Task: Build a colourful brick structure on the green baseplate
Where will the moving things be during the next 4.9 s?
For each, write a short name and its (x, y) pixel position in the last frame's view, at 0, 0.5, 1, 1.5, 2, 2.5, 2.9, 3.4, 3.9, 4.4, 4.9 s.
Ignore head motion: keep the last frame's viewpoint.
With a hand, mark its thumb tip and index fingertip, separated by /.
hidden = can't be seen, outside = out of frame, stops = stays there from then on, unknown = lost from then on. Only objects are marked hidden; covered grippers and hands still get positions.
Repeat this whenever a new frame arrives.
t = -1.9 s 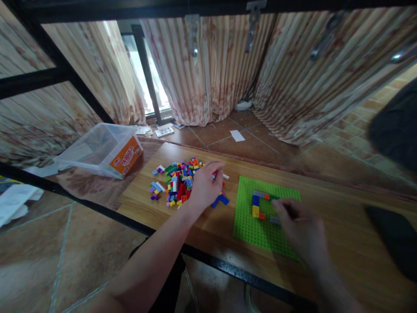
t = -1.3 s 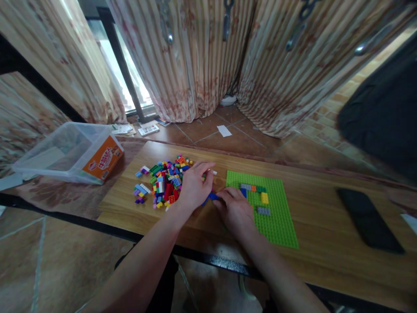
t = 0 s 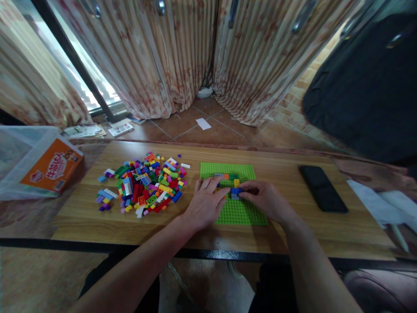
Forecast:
left hand: (225, 199)/(231, 191) (225, 199)/(231, 189) (226, 202)/(232, 190) (230, 195)/(234, 192) (232, 193)/(234, 193) (229, 203)/(231, 191) (233, 207)/(236, 193) (233, 205)/(237, 194) (231, 203)/(237, 195) (222, 190)/(229, 179) (213, 190)/(216, 178)
right hand: (240, 194)/(236, 191) (241, 188)/(239, 191) (240, 188)/(241, 197) (241, 188)/(240, 196) (240, 189)/(242, 199) (246, 187)/(249, 199) (244, 191)/(242, 198) (243, 191)/(243, 199) (243, 191)/(243, 200) (248, 180)/(246, 186) (233, 185)/(233, 191)

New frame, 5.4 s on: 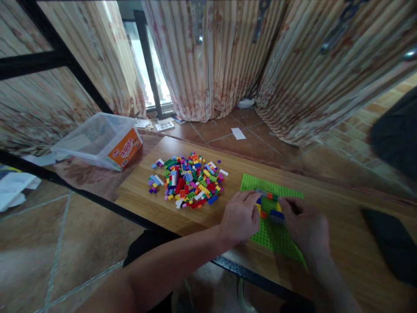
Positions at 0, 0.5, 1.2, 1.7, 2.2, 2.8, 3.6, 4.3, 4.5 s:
blue brick: (212, 199) (213, 200) (250, 188) (258, 196) (280, 203) (271, 212) (272, 213) stops
left hand: (256, 207)/(263, 195) (215, 162)/(220, 154) (242, 175)/(243, 177) (258, 197)/(258, 193) (251, 197)/(255, 194) (251, 198)/(254, 195) (252, 201)/(254, 197) (262, 215)/(270, 208) (266, 224)/(274, 213)
right hand: (279, 199)/(277, 204) (214, 206)/(215, 197) (248, 195)/(254, 179) (251, 202)/(252, 189) (279, 209)/(279, 200) (270, 218)/(271, 209) (272, 219)/(269, 211) (298, 212)/(290, 204) (295, 209)/(288, 208)

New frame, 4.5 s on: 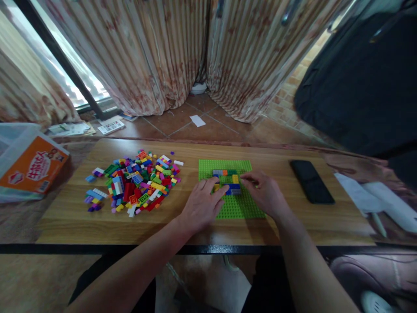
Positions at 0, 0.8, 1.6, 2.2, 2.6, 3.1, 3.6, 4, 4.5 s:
green baseplate: (229, 188) (229, 188) (229, 188) (229, 188) (247, 196) (234, 193) stops
left hand: (222, 201)/(228, 189) (224, 201)/(229, 190) (223, 201)/(228, 184) (223, 199)/(214, 174) (239, 230)/(240, 205) (241, 227)/(231, 219) (233, 223)/(237, 221) stops
right hand: (243, 180)/(239, 180) (231, 183)/(230, 186) (239, 173)/(238, 177) (250, 173)/(248, 175) (255, 164)/(249, 160) (264, 171)/(263, 171) (242, 186)/(240, 181) (242, 189)/(239, 184) (239, 191)/(238, 186)

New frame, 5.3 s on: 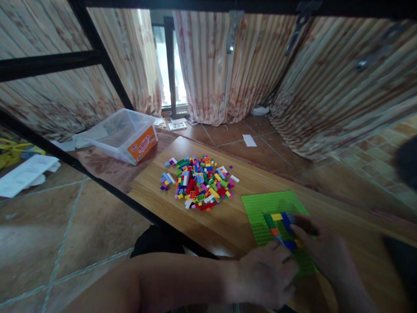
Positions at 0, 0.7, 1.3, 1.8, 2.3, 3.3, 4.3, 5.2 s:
green baseplate: (280, 230) (273, 226) stops
grey brick: hidden hidden hidden (260, 205) (268, 213) (266, 210) hidden hidden
left hand: (301, 293)/(293, 278) (302, 301)/(303, 305) (224, 183)/(232, 181) (264, 208)/(267, 201) (270, 216)/(271, 210) (263, 211)/(266, 211) (276, 234)/(280, 234) (275, 234)/(277, 233)
right hand: (293, 225)/(292, 219) (278, 219)/(267, 207) (279, 214)/(267, 203) (287, 218)/(287, 206) (277, 226)/(274, 216) (278, 229)/(277, 218) (286, 223)/(286, 225) (285, 222)/(283, 223)

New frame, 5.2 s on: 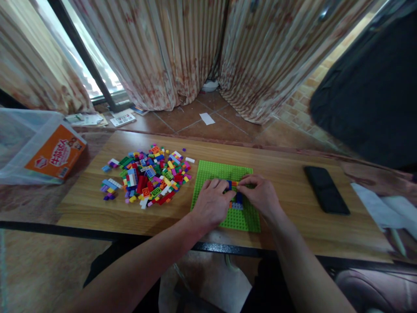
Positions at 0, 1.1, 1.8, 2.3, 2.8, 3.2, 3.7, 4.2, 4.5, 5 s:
red brick: hidden hidden hidden hidden (181, 173) (213, 181) (239, 180) (238, 193) (238, 196) (235, 196)
left hand: (231, 199)/(234, 197) (213, 181)/(219, 174) (215, 185)/(221, 179) (188, 178)/(193, 171) (186, 176)/(192, 171) (211, 182)/(217, 178) (221, 186)/(227, 178) (224, 191)/(232, 188) stops
right hand: (238, 185)/(238, 186) (251, 176)/(249, 178) (238, 179)/(238, 179) (235, 175)/(235, 177) (238, 173)/(236, 175) (229, 179)/(226, 177) (239, 184)/(237, 179) (239, 197)/(233, 192) (241, 203)/(234, 195) (234, 204)/(234, 196)

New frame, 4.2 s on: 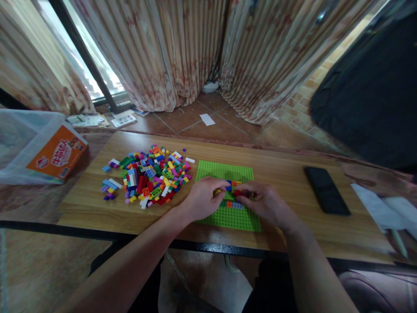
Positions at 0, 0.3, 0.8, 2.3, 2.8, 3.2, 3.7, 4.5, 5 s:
green baseplate: (226, 194) (226, 194) (226, 194) (226, 194) (226, 194) (226, 194) (226, 194) (239, 187) (244, 194)
red brick: (238, 193) (238, 196) (236, 196) (235, 198) (235, 196) (236, 197) (251, 183) stops
left hand: (224, 191)/(232, 188) (224, 190)/(231, 188) (222, 190)/(230, 189) (232, 200)/(238, 187) (237, 206)/(235, 206) (234, 209)/(235, 205) (215, 182)/(220, 175) (182, 157)/(186, 151) (124, 134)/(128, 130)
right hand: (238, 198)/(233, 193) (241, 203)/(234, 196) (234, 204)/(234, 197) (238, 195)/(238, 195) (238, 196)/(237, 194) (237, 196)/(236, 195) (243, 180)/(243, 180) (239, 191)/(251, 170) (251, 200)/(244, 178)

